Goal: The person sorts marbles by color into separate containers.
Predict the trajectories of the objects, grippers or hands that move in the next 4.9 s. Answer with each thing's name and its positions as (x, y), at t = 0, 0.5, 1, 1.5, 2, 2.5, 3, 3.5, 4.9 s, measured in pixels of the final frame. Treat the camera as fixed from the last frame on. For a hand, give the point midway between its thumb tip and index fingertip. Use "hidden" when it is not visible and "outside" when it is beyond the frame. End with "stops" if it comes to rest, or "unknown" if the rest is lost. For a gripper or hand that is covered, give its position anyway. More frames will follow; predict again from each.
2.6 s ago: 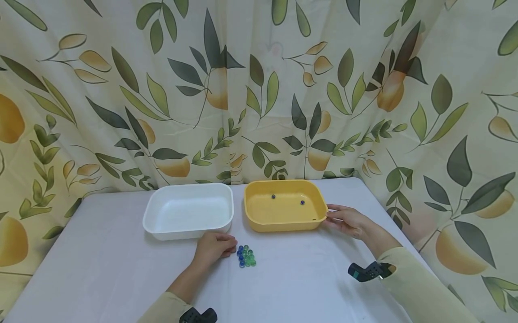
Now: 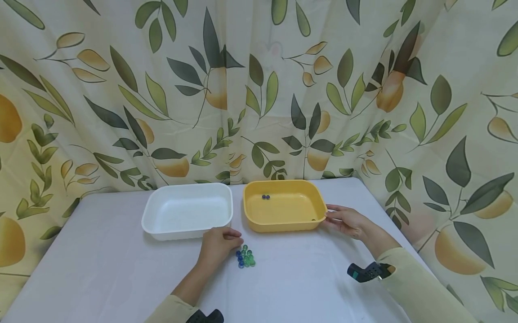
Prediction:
blue glass marble: (242, 240) (247, 235) (248, 227) (252, 213) (256, 204) (255, 202) (256, 198) (257, 195) (297, 197)
left hand: (251, 240) (255, 231) (257, 223) (260, 210) (263, 202) (263, 201) (264, 198) stops

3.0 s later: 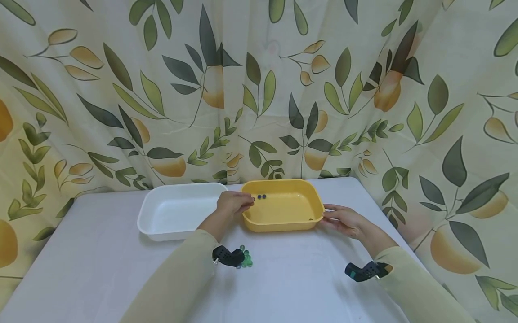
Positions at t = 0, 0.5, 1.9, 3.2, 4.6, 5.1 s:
blue glass marble: (253, 199) (254, 196) (294, 200) stops
left hand: (261, 198) (262, 195) (264, 197) (236, 245) (245, 252) (246, 252)

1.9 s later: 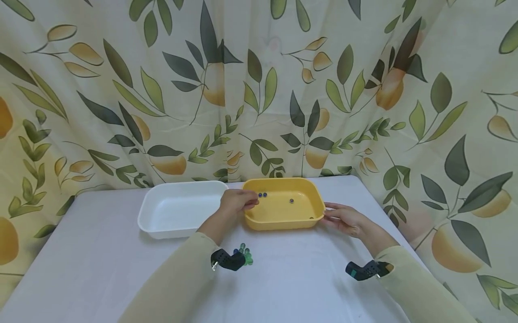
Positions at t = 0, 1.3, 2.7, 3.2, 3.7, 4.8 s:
left hand: (265, 195) (237, 244) (246, 250) (247, 250) (246, 248) (245, 243)

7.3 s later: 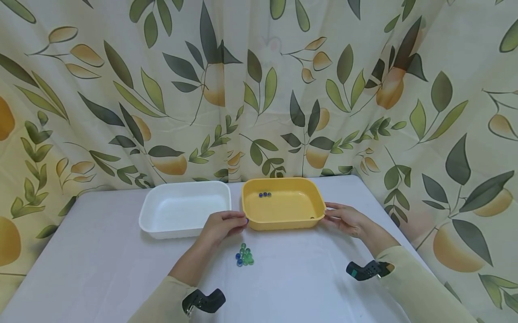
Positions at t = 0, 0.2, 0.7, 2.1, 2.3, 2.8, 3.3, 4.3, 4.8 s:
blue glass marble: (246, 220) (248, 215) (253, 206) (268, 196) stops
left hand: (256, 217) (256, 213) (261, 203) (259, 194) (259, 194) (259, 193) (260, 194) (245, 217) (240, 233)

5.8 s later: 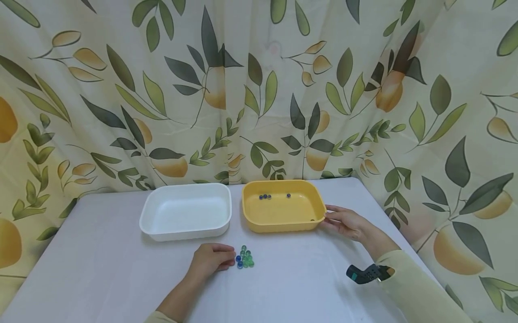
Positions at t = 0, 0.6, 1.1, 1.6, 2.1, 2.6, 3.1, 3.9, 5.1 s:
blue glass marble: (238, 258) (238, 257) (240, 257) (239, 257) (238, 255) (241, 249) (246, 235) (249, 211) (252, 197)
left hand: (244, 253) (247, 255) (249, 256) (248, 256) (247, 254) (249, 246) (255, 232) (257, 208) (258, 197)

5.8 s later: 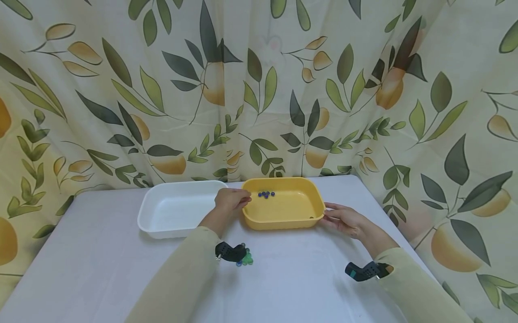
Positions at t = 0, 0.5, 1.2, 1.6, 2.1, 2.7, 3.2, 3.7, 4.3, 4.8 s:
left hand: (257, 194) (257, 194) (256, 199) (250, 208) (244, 233) (244, 254) (249, 260) (250, 262) (248, 260) (247, 257)

